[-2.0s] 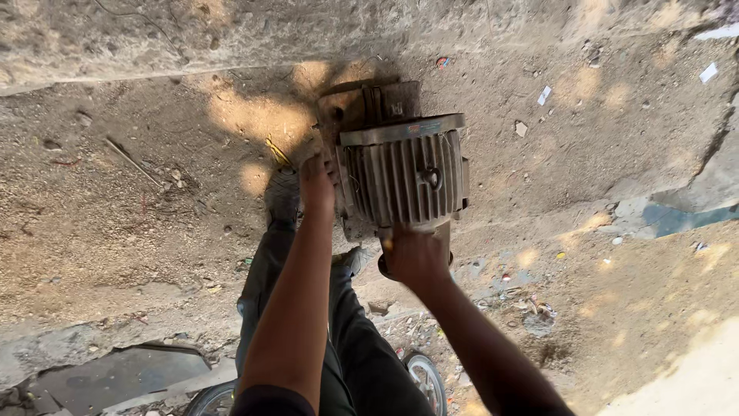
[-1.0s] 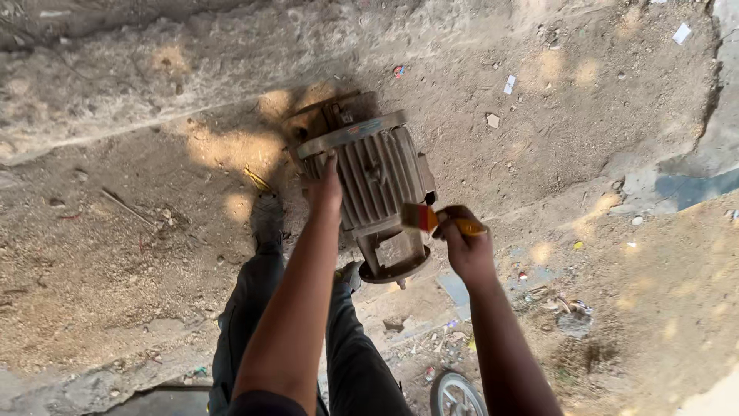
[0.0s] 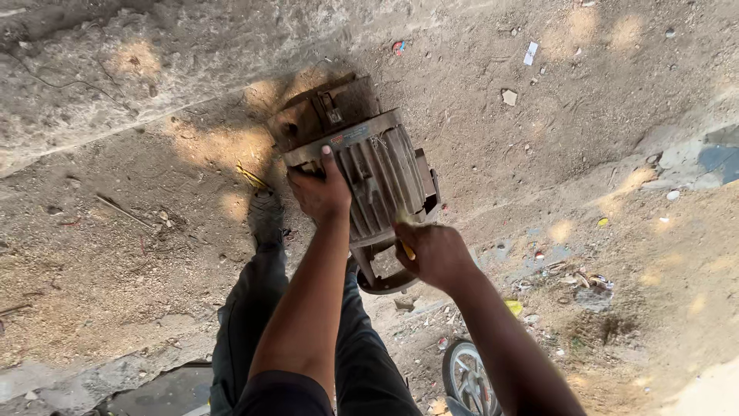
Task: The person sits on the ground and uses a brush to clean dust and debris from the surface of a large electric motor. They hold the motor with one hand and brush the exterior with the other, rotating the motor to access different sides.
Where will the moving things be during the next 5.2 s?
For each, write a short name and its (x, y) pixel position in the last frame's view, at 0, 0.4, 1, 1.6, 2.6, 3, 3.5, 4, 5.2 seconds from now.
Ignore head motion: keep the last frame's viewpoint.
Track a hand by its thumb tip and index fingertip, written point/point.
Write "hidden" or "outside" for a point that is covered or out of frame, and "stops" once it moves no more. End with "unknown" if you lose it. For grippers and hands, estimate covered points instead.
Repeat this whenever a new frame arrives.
large finned electric motor: (367, 191) (368, 191) (363, 192) (364, 197) (365, 195) (365, 194) (361, 194) (346, 190) (352, 191)
yellow-handled paintbrush: (405, 240) (426, 258) (430, 169) (401, 139) (397, 142) (413, 174) (446, 203) (373, 168) (377, 159)
left hand: (327, 151)/(287, 164) (327, 152)/(287, 165) (319, 151)/(289, 166) (318, 153)/(281, 168) (324, 154)/(286, 171) (325, 155)/(286, 171) (320, 156)/(283, 171) (296, 149)/(274, 164) (308, 151)/(277, 166)
right hand: (404, 249)/(408, 233) (406, 250)/(412, 246) (428, 177)/(430, 168) (396, 143)/(400, 142) (394, 156)/(398, 155) (403, 164)/(407, 166) (440, 197)/(442, 187) (386, 189)/(384, 166) (397, 174)/(380, 155)

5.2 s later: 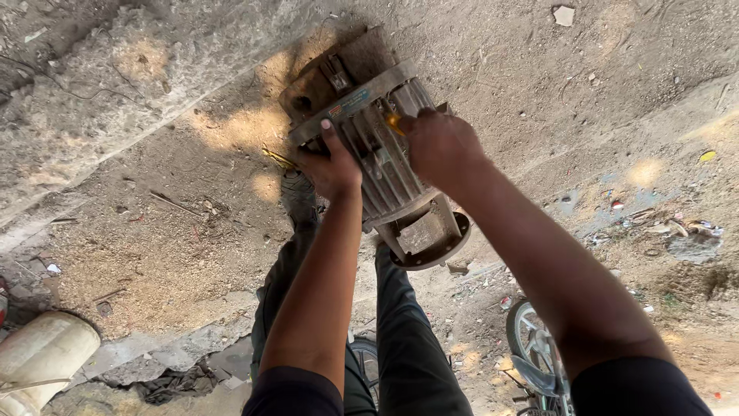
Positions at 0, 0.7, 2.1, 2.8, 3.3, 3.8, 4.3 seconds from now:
yellow-handled paintbrush: (398, 122) (421, 129) (424, 135) (456, 192) (452, 206) (478, 183) (401, 92)
left hand: (327, 124)/(302, 142) (338, 123)/(307, 142) (339, 122)/(311, 145) (329, 122)/(306, 139) (327, 117)/(305, 137) (349, 108)/(318, 123) (359, 105)/(305, 138)
right hand: (422, 136)/(401, 116) (452, 144)/(423, 117) (410, 131)/(427, 130) (432, 189)/(438, 189) (443, 213)/(447, 205) (470, 190)/(469, 176) (402, 104)/(398, 92)

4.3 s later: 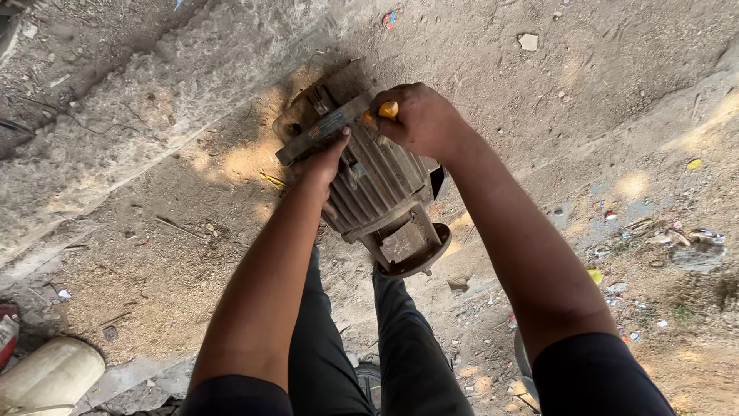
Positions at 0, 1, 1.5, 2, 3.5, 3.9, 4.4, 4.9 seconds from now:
yellow-handled paintbrush: (379, 114) (390, 138) (402, 143) (444, 209) (380, 122) (387, 108) (397, 105) (413, 155)
left hand: (346, 129)/(299, 162) (352, 134)/(306, 153) (346, 132)/(312, 152) (351, 133)/(315, 148) (353, 142)/(298, 166) (359, 133)/(303, 154) stops
right hand: (380, 125)/(376, 115) (390, 153)/(390, 143) (387, 148)/(390, 149) (430, 208)/(433, 207) (382, 134)/(388, 129) (383, 122)/(396, 125) (387, 115)/(393, 118) (397, 148)/(405, 151)

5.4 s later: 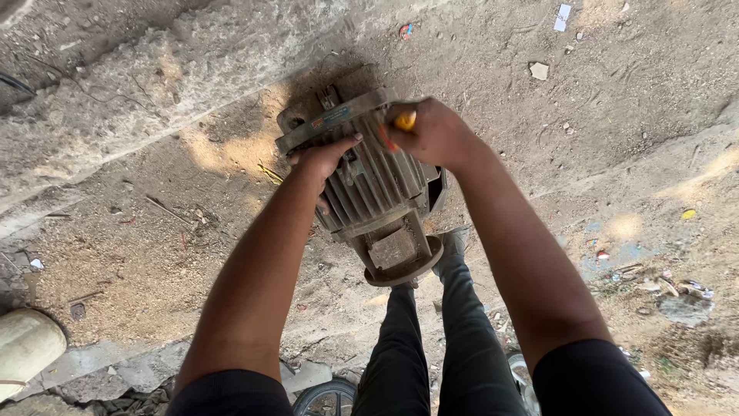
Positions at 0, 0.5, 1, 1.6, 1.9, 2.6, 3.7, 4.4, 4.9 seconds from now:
large finned electric motor: (365, 178) (362, 177) (362, 176) (367, 178) (374, 176) (382, 169) (380, 164) (373, 168) (369, 169)
yellow-handled paintbrush: (395, 129) (406, 133) (438, 219) (369, 134) (380, 135) (418, 204) (433, 221) (455, 222) (424, 180)
left hand: (360, 135)/(301, 149) (359, 134)/(303, 148) (357, 135)/(316, 145) (335, 106)/(319, 136) (343, 105)/(321, 132) (349, 101)/(310, 139) (348, 100)/(315, 130) (342, 102)/(301, 140) (337, 105)/(296, 142)
right hand: (400, 131)/(404, 139) (411, 155)/(406, 150) (418, 211)/(418, 204) (377, 150)/(379, 142) (389, 156)/(391, 151) (414, 215)/(413, 206) (410, 218)/(414, 214) (437, 211)/(437, 211) (432, 194)/(438, 192)

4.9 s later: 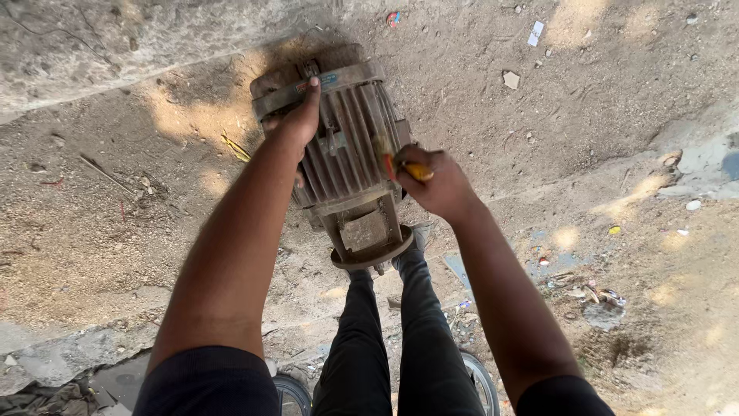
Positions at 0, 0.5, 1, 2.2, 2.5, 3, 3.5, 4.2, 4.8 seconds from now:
large finned electric motor: (342, 154) (354, 150) (358, 153) (323, 170) (318, 173) (321, 174) (316, 175) (306, 177) (304, 177)
yellow-handled paintbrush: (401, 166) (406, 182) (401, 157) (410, 205) (392, 141) (421, 211) (412, 142) (392, 125) (401, 155)
left hand: (317, 81)/(267, 116) (338, 75)/(302, 99) (346, 78)/(311, 93) (313, 121)/(254, 130) (309, 125)/(245, 135) (309, 126)/(245, 135) (304, 129)/(243, 138) (288, 132)/(233, 149) (285, 132)/(214, 155)
right hand: (407, 181)/(413, 180) (385, 176)/(390, 175) (396, 177)/(396, 169) (403, 192)/(396, 185) (397, 150)/(401, 153) (401, 191)/(397, 191) (406, 151)/(403, 154) (387, 136)/(380, 134) (384, 139)/(385, 140)

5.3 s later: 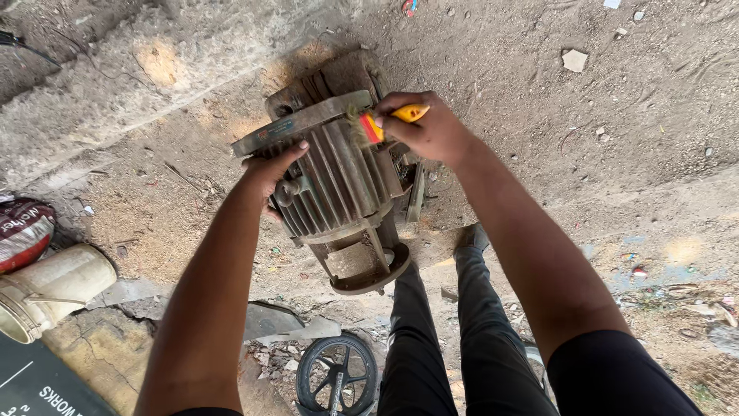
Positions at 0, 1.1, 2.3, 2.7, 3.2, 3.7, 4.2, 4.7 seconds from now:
large finned electric motor: (333, 185) (341, 182) (347, 167) (341, 166) (332, 177) (336, 180) (332, 181) (321, 190)
yellow-handled paintbrush: (388, 121) (417, 138) (462, 234) (407, 124) (397, 122) (417, 114) (422, 99) (383, 125)
left hand: (305, 146)/(266, 157) (318, 140)/(272, 150) (326, 124)/(267, 143) (316, 126)/(280, 136) (304, 133)/(287, 148) (310, 142)/(282, 151) (264, 144)/(258, 153) (298, 176)/(258, 202)
right hand: (390, 126)/(386, 127) (410, 146)/(404, 143) (467, 242)/(462, 229) (413, 136)/(411, 127) (402, 128)/(398, 127) (412, 120)/(406, 114) (422, 113)/(416, 106) (391, 125)/(385, 126)

